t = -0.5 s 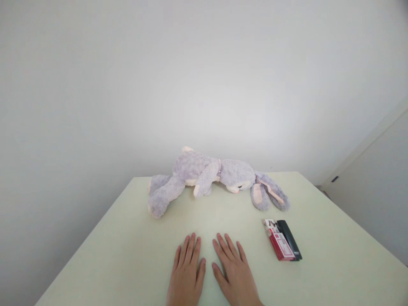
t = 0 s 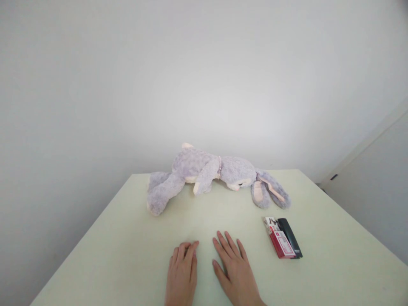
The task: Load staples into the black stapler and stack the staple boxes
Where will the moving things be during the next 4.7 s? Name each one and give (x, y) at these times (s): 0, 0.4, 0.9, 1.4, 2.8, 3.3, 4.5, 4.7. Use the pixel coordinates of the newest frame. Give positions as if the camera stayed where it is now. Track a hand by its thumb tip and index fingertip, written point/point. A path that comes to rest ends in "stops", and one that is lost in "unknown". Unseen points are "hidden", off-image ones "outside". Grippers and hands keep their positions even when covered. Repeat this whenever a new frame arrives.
black stapler: (290, 237) (290, 237) (290, 237) (290, 237) (290, 237) (289, 237) (220, 251) (220, 251)
red and white staple box: (283, 243) (283, 243) (283, 243) (283, 243) (283, 243) (283, 243) (170, 225) (162, 245)
left hand: (194, 256)/(199, 243) (196, 251)/(199, 243) (199, 250)/(191, 269) (193, 259)/(180, 267) (204, 252)/(207, 232) (235, 248)/(239, 243) (174, 230)/(170, 222) (165, 249)/(163, 235)
right hand: (217, 262)/(213, 239) (218, 261)/(213, 239) (230, 258)/(243, 274) (238, 270)/(250, 277) (220, 258)/(213, 238) (292, 226)/(286, 222) (220, 240)/(218, 234) (220, 240)/(219, 232)

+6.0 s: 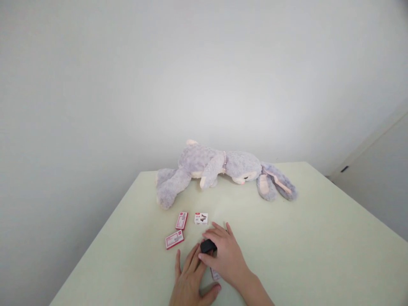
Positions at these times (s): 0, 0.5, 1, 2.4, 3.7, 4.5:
black stapler: (208, 247) (228, 236) stops
red and white staple box with gray picture: (215, 273) (215, 273) (223, 261) (207, 258) (214, 253) (216, 253)
left hand: (212, 287)/(214, 254) (206, 272)/(212, 250) (212, 271)/(215, 256) (205, 271)/(210, 252) (204, 260)/(205, 264) (211, 259)/(209, 244)
right hand: (203, 260)/(201, 240) (261, 229)/(255, 223) (227, 257)/(231, 266) (214, 247)/(212, 246) (233, 257)/(236, 266) (235, 252)/(240, 260)

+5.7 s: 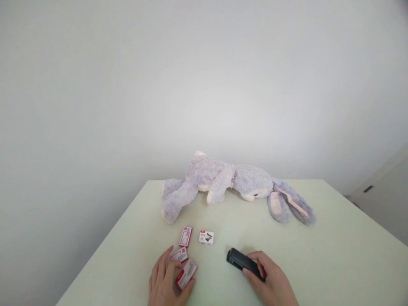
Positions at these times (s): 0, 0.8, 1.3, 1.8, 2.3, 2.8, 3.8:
black stapler: (245, 264) (247, 259) (236, 247) (222, 256) (226, 259) (191, 272) (169, 271)
small white staple box: (206, 237) (206, 237) (206, 237) (204, 243) (213, 237) (184, 251) (163, 250)
red and white staple box: (178, 255) hidden hidden hidden hidden hidden (145, 279)
red and white staple box: (186, 236) (192, 231) (196, 240) (194, 248) (204, 235) (175, 247) (154, 251)
red and white staple box with gray picture: (186, 274) (194, 253) (201, 269) (204, 277) (213, 259) (194, 266) (155, 279)
left hand: (187, 276)/(180, 269) (196, 254)/(194, 232) (202, 265)/(198, 240) (206, 274)/(198, 249) (211, 254)/(212, 234) (180, 276)/(181, 252) (220, 278)/(222, 253)
right hand: (249, 271)/(247, 263) (249, 265)/(251, 261) (236, 249)/(238, 243) (223, 263)/(226, 256) (224, 258)/(225, 252) (189, 275)/(192, 268) (245, 282)/(241, 256)

